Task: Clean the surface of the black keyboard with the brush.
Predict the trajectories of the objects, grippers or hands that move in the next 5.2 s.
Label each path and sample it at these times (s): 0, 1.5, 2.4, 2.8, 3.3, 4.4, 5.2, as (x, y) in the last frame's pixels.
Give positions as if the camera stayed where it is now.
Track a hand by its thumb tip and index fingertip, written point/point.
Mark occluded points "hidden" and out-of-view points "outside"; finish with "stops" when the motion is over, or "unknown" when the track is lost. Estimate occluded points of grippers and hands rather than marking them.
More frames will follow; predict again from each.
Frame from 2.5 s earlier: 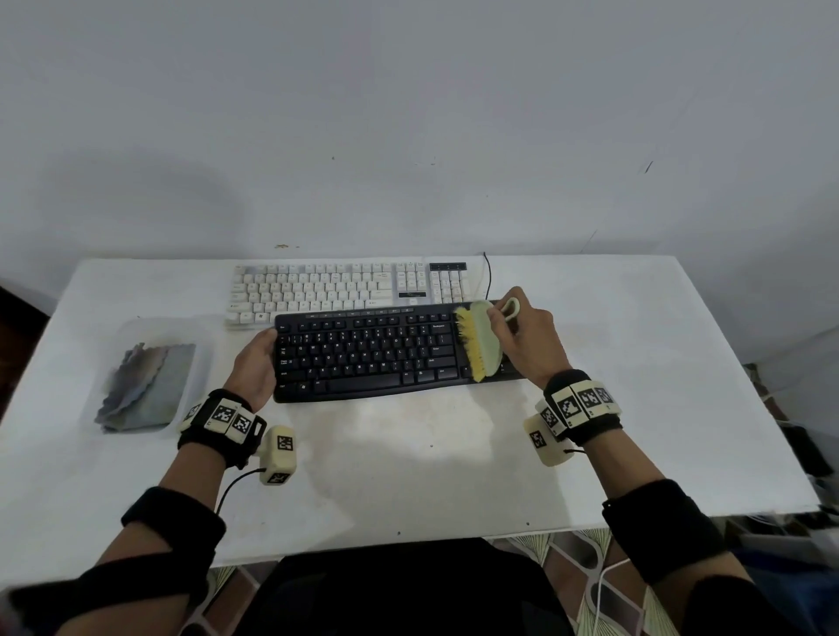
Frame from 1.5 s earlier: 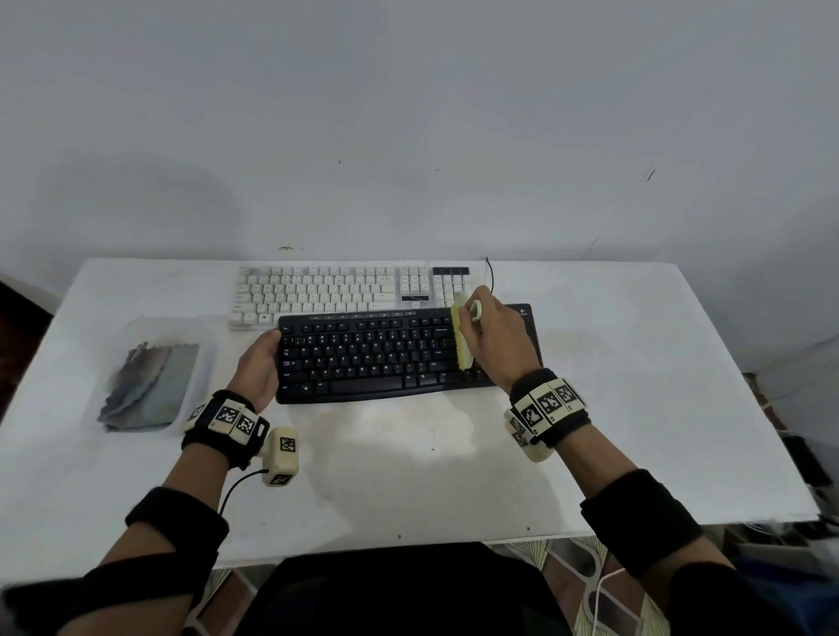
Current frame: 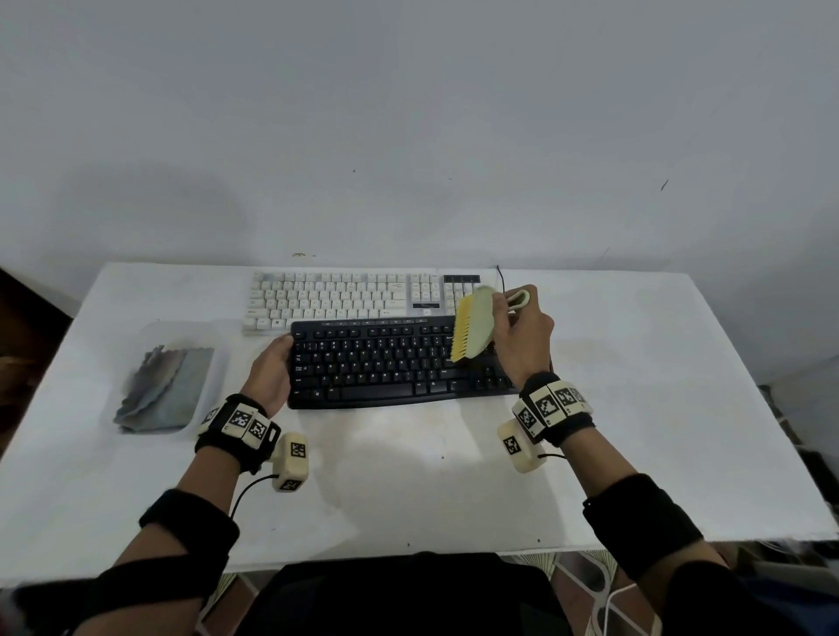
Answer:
green brush with yellow bristles: (477, 323) (454, 354) (458, 340) (444, 360) (440, 360) (436, 350) (439, 345)
right hand: (501, 293)/(507, 307) (468, 327)/(477, 336) (478, 311)/(486, 323) (457, 328)/(468, 336) (452, 332)/(461, 341) (450, 321)/(460, 331) (456, 308)/(466, 321)

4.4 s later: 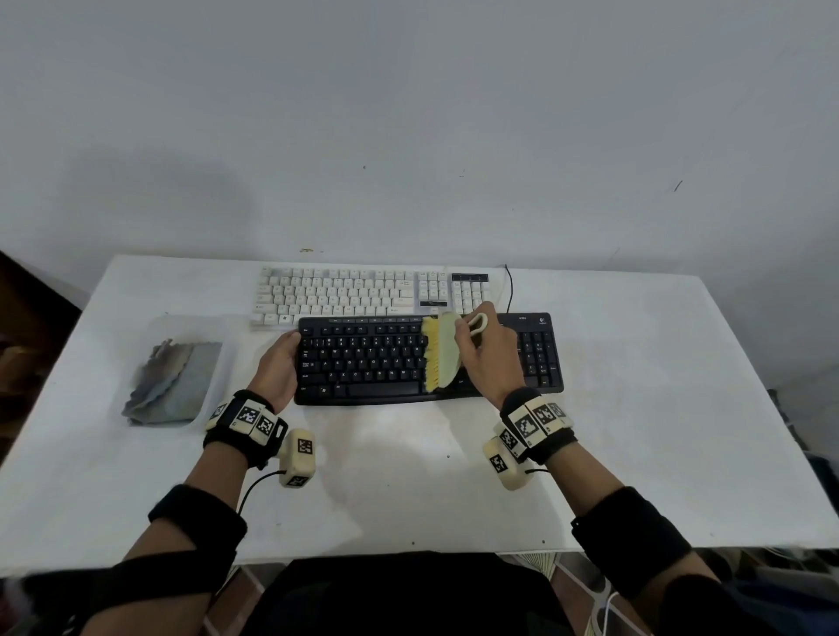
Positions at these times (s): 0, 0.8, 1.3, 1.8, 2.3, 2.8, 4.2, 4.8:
green brush with yellow bristles: (444, 349) (447, 344) (428, 363) (428, 360) (427, 356) (421, 341) (420, 368) (405, 360)
right hand: (459, 321)/(469, 331) (466, 308)/(474, 320) (440, 328)/(451, 336) (438, 335)/(446, 340) (440, 330)/(449, 337) (437, 315)/(445, 322) (431, 332)/(441, 338) (422, 325)/(431, 331)

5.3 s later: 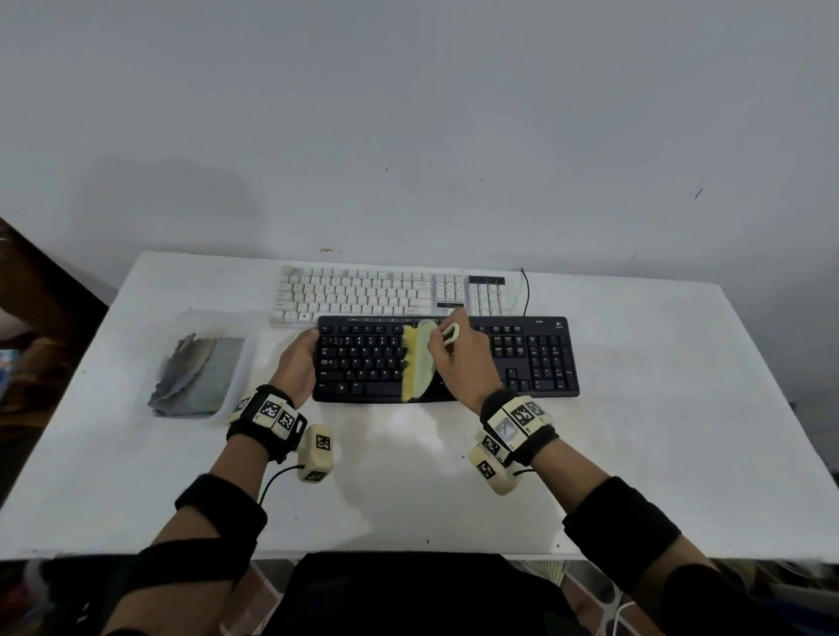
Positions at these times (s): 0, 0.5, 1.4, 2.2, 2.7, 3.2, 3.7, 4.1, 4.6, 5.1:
green brush with yellow bristles: (421, 357) (419, 355) (420, 334) (419, 357) (415, 362) (395, 360) (388, 374) (391, 357) (380, 358) (382, 349)
left hand: (321, 331)/(339, 332) (321, 331)/(339, 331) (320, 331)/(339, 330) (316, 332)/(325, 324) (317, 333)/(321, 309) (321, 339)/(321, 306) (313, 316)/(324, 309) (308, 318)/(325, 311) stops
right hand: (434, 331)/(444, 336) (433, 330)/(442, 336) (440, 306)/(447, 315) (435, 329)/(442, 336) (430, 333)/(439, 340) (410, 341)/(417, 346) (400, 353)/(410, 360) (403, 343)/(410, 348) (393, 347)/(400, 352) (392, 338)/(399, 344)

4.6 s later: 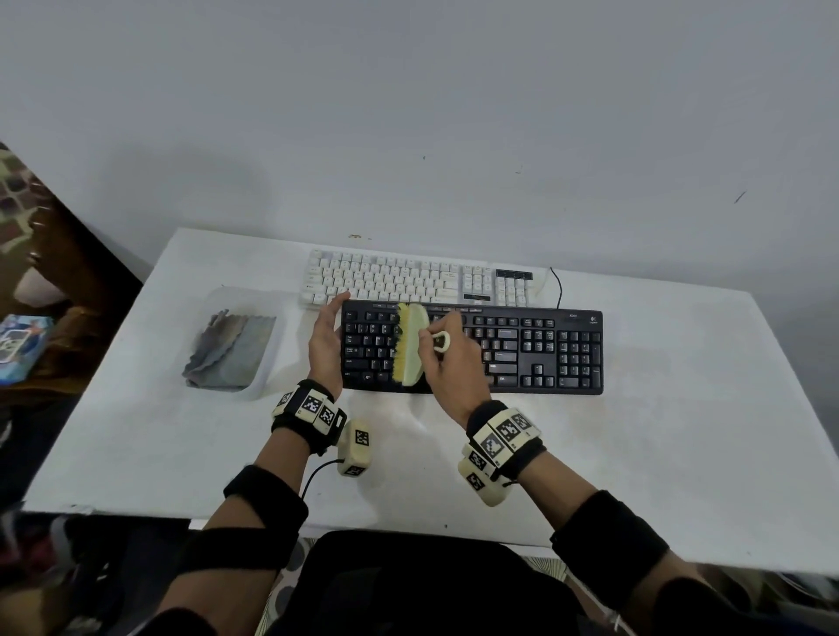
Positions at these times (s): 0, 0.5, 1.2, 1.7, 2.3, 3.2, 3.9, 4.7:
green brush with yellow bristles: (412, 344) (414, 334) (406, 358) (392, 365) (394, 363) (377, 351) (386, 351) (371, 337)
left hand: (340, 302)/(352, 295) (341, 305)/(352, 295) (334, 304)/(349, 295) (336, 305)/(351, 295) (335, 308)/(350, 297) (334, 310)/(350, 299) (334, 308)/(350, 297) (323, 308)/(349, 295)
right hand: (424, 333)/(431, 339) (424, 325)/(431, 330) (416, 354)/(422, 353) (405, 355)/(399, 356) (402, 347)/(399, 350) (384, 344)/(381, 343) (399, 332)/(394, 336) (378, 325)/(376, 324)

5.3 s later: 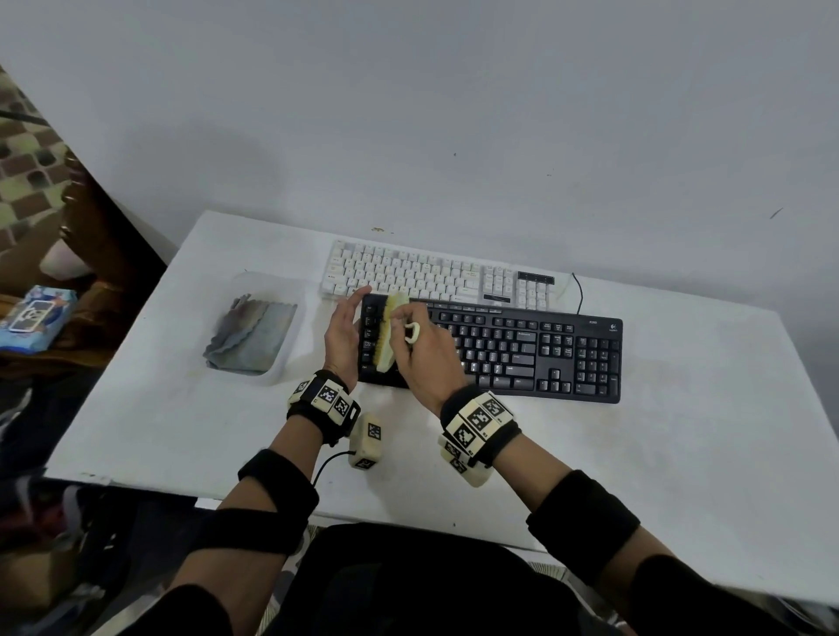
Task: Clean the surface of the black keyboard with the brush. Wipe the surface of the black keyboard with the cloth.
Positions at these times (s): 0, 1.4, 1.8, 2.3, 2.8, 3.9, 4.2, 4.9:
green brush with yellow bristles: (389, 332) (371, 342) (379, 357) (382, 370) (390, 371) (411, 363) (399, 360) (305, 310)
black keyboard: (489, 349) (491, 352) (495, 353) (497, 353) (498, 355) (486, 389) (480, 396) (464, 386)
left hand: (351, 299)/(373, 287) (341, 304)/(377, 305) (341, 306)/(373, 302) (341, 305)/(373, 300) (367, 324)/(377, 304) (356, 332)/(367, 320) (353, 341)/(363, 332) (233, 332)/(226, 329)
right hand: (397, 323)/(395, 321) (368, 338)/(370, 332) (382, 339)/(380, 336) (387, 353)/(385, 351) (401, 355)/(398, 354) (429, 343)/(427, 347) (411, 351)/(420, 349) (319, 305)/(323, 298)

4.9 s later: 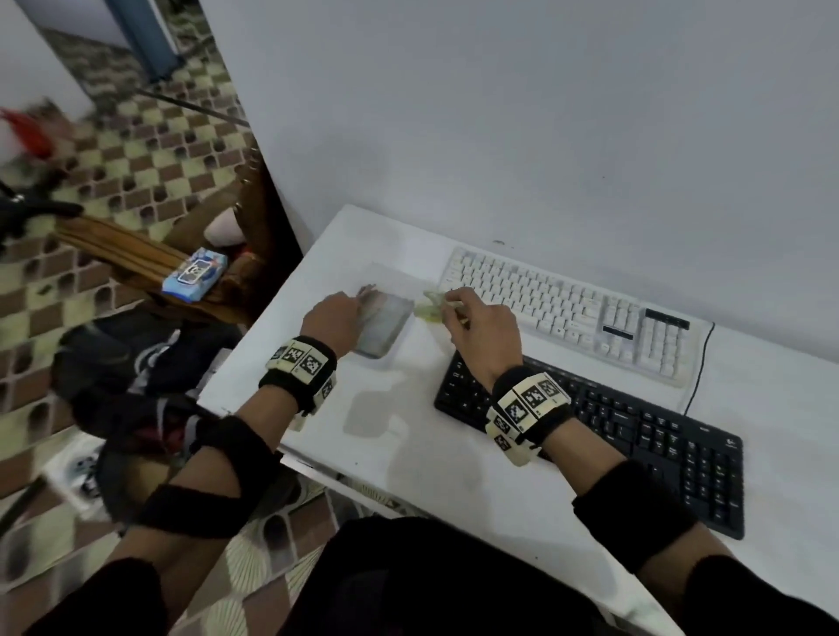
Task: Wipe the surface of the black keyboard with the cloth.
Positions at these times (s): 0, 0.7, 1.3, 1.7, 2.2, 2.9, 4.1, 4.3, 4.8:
green brush with yellow bristles: (434, 308) (408, 283) (383, 293) (382, 294) (387, 300) (372, 309) stops
black keyboard: (590, 428) (590, 428) (590, 428) (590, 428) (590, 428) (590, 428) (591, 428) (597, 421) (617, 405)
gray cloth: (380, 321) (372, 303) (328, 273) (338, 276) (344, 276) (457, 288) (583, 370) (591, 356) (526, 333)
left hand: (357, 316)/(350, 312) (359, 314)/(348, 308) (317, 298)/(312, 278) (327, 303)/(323, 284) (332, 304)/(327, 285) (440, 315)/(444, 296) (457, 360)/(477, 331) (464, 355)/(481, 324) (478, 332)/(492, 317)
right hand: (445, 306)/(448, 300) (414, 306)/(413, 304) (370, 327)/(365, 326) (376, 325)/(365, 325) (376, 327)/(372, 324) (440, 294)/(462, 286) (585, 371)/(589, 370) (590, 360)/(594, 362) (514, 348)/(534, 326)

